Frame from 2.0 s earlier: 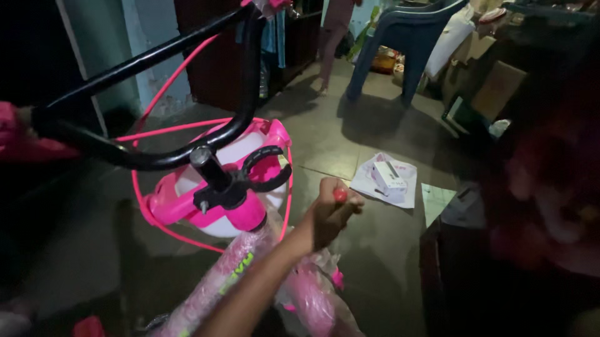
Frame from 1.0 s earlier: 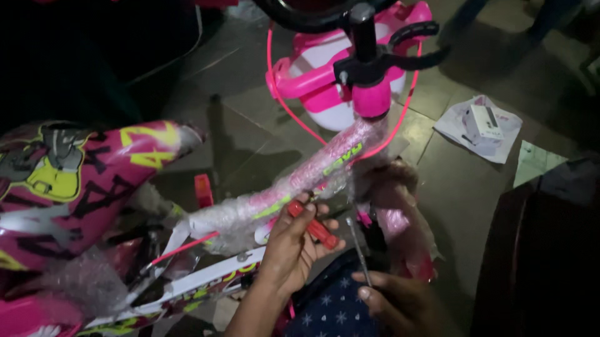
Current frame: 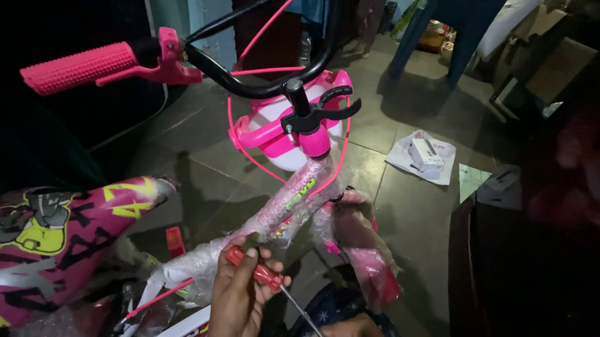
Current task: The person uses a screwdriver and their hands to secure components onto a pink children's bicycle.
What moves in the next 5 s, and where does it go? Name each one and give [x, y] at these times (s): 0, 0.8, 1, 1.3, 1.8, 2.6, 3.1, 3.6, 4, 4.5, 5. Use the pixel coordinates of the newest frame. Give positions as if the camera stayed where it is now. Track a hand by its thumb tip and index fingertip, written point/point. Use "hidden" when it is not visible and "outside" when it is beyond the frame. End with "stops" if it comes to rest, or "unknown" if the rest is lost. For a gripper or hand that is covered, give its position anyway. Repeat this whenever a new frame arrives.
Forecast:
red screwdriver handle: [255, 269] [269, 264] [261, 266] [305, 299] [296, 301] [337, 245] [285, 229] [272, 224] [256, 229] [248, 235] [245, 234]
metal screwdriver shaft: [302, 312] [282, 300] hidden hidden hidden hidden [244, 277] [244, 271] [236, 275] [231, 279] [229, 278]
left hand: [250, 252]/[248, 240] [289, 298]/[291, 285] [280, 299]/[284, 296] [273, 308]/[274, 299] [283, 313]/[281, 297] [233, 325]/[216, 302] [232, 314]/[218, 292] stops
right hand: outside outside/[281, 334] [293, 327]/[289, 320] [299, 309]/[313, 255] [284, 305]/[317, 258] [317, 273]/[336, 226] [271, 257]/[296, 199] [263, 250]/[275, 198] [258, 257]/[256, 203] [254, 260]/[240, 217] [253, 261]/[235, 221]

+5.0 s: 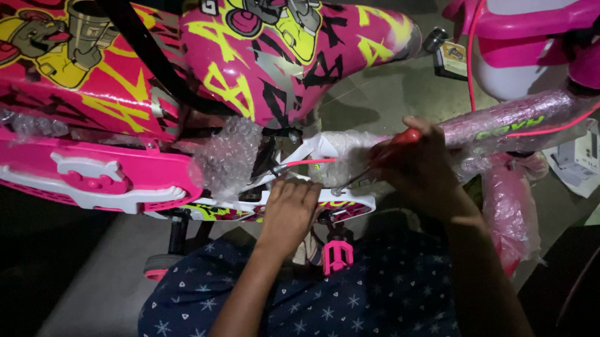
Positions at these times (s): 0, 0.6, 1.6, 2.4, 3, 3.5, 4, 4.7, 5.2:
red screwdriver handle: [397, 146] [381, 132] [382, 141] [341, 161] [397, 147] [397, 148] [395, 146] [370, 132] [362, 127]
left hand: [322, 208]/[319, 184] [321, 208]/[319, 183] [320, 204]/[316, 181] [318, 206]/[315, 182] [322, 206]/[317, 181] [321, 206]/[317, 182] [322, 207]/[318, 181] [323, 205]/[318, 182] [334, 180]/[331, 167]
right hand: [379, 176]/[405, 127] [372, 154]/[383, 113] [364, 163]/[386, 121] [337, 175]/[350, 149] [365, 166]/[406, 126] [370, 171]/[403, 130] [374, 169]/[406, 126] [360, 158]/[367, 120] [354, 151]/[362, 100]

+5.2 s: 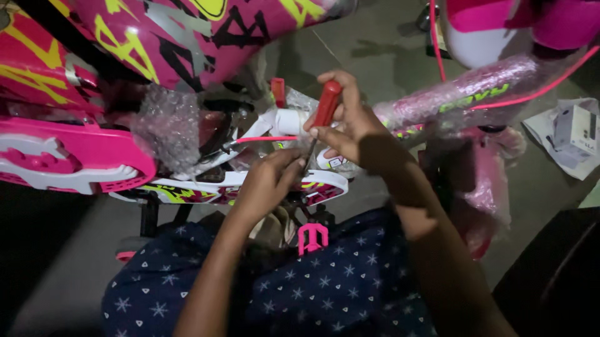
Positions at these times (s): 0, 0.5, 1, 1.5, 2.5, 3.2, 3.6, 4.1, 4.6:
red screwdriver handle: [325, 106] [323, 105] [330, 105] [326, 125] [344, 108] [367, 106] [353, 111] [348, 111] [326, 116]
metal screwdriver shaft: [310, 153] [314, 145] [316, 146] hidden hidden [322, 159] [318, 160] [316, 159] [307, 175]
left hand: [302, 163]/[301, 151] [311, 153]/[308, 147] [312, 155]/[307, 152] [305, 163]/[310, 154] [318, 158]/[318, 152] [288, 184]/[286, 165] [285, 192]/[287, 169] [285, 190]/[289, 168] [291, 186]/[286, 171]
right hand: [318, 131]/[325, 76] [314, 131]/[321, 75] [318, 129]/[333, 72] [314, 140]/[338, 93] [326, 93]/[328, 110] [360, 73]/[359, 103] [343, 78]/[345, 104] [335, 81]/[337, 103] [309, 94]/[318, 112]

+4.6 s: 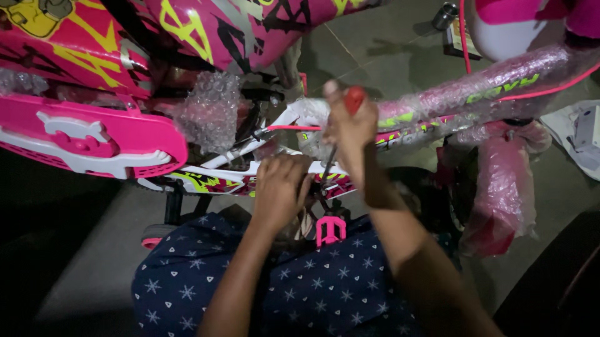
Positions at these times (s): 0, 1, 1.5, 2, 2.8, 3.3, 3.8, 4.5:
red screwdriver handle: [349, 109] [375, 105] [342, 95] [351, 99] [347, 101] [349, 102] [346, 104] [363, 106]
metal screwdriver shaft: [328, 166] [338, 151] [330, 148] [336, 139] [334, 136] [335, 136] [334, 138] [338, 147]
left hand: [310, 178]/[306, 163] [306, 180]/[308, 162] [328, 159]/[323, 143] [336, 153]/[328, 153] [337, 149]/[332, 149] [337, 149]/[333, 149] [336, 152]/[330, 150] [293, 156]/[291, 151]
right hand: [334, 86]/[340, 105] [363, 78]/[364, 101] [321, 79]/[330, 93] [342, 76]/[333, 88] [339, 69]/[345, 93] [340, 69]/[348, 94] [337, 72]/[346, 96] [364, 68]/[365, 84]

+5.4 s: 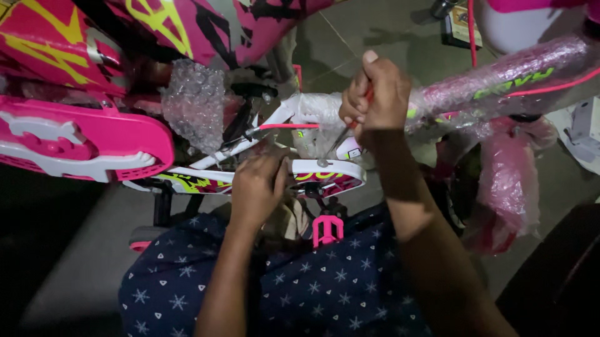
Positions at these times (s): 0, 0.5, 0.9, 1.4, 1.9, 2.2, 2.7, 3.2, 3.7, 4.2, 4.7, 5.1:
red screwdriver handle: [367, 99] [363, 100] [361, 100] [361, 99] [354, 106] [333, 100] [333, 100] [367, 106] [377, 116] [399, 108] [432, 115] [496, 154]
metal screwdriver shaft: [336, 145] [334, 146] [333, 145] [331, 145] [329, 146] [320, 147] [316, 148] [324, 146] [330, 146] [344, 143] [368, 158] [406, 187]
left hand: [285, 163]/[283, 157] [285, 162]/[283, 154] [284, 162]/[284, 153] [283, 164]/[283, 151] [285, 164]/[284, 155] [292, 167]/[287, 155] [294, 170]/[286, 158] [297, 175]/[288, 155] [298, 176]/[291, 159] [316, 174]/[311, 159] [314, 173]/[315, 153] [301, 156]/[295, 137]
right hand: [376, 53]/[372, 87] [372, 55]/[366, 93] [370, 55]/[362, 93] [372, 55]/[365, 92] [349, 70]/[353, 98] [315, 74]/[327, 93] [314, 70]/[327, 95] [369, 66]/[363, 84] [408, 75]/[391, 100] [441, 66]/[417, 92] [477, 68]/[452, 95] [591, 110]/[532, 136]

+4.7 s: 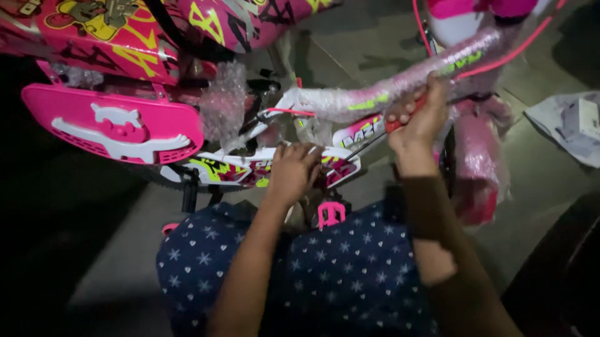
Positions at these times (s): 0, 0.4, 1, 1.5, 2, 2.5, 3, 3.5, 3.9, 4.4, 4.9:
red screwdriver handle: [410, 110] [453, 130] [466, 156] [443, 135] [362, 104] [352, 95] [350, 95] [347, 96] [328, 96] [343, 94] [337, 96]
metal screwdriver shaft: [363, 148] [390, 161] [399, 179] [390, 150] [332, 134] [330, 131] [329, 128] [327, 130] stops
left hand: [320, 166]/[321, 149] [309, 154]/[304, 138] [309, 147]/[301, 135] [303, 145]/[294, 133] [304, 153]/[296, 155] stops
right hand: [438, 73]/[423, 94] [508, 91]/[476, 114] [530, 118]/[494, 139] [487, 103]/[453, 123] [372, 67]/[365, 96] [355, 61]/[355, 89] [353, 63]/[351, 90] [340, 68]/[345, 91] [320, 66]/[324, 84] [341, 59]/[344, 81] [332, 62]/[335, 83]

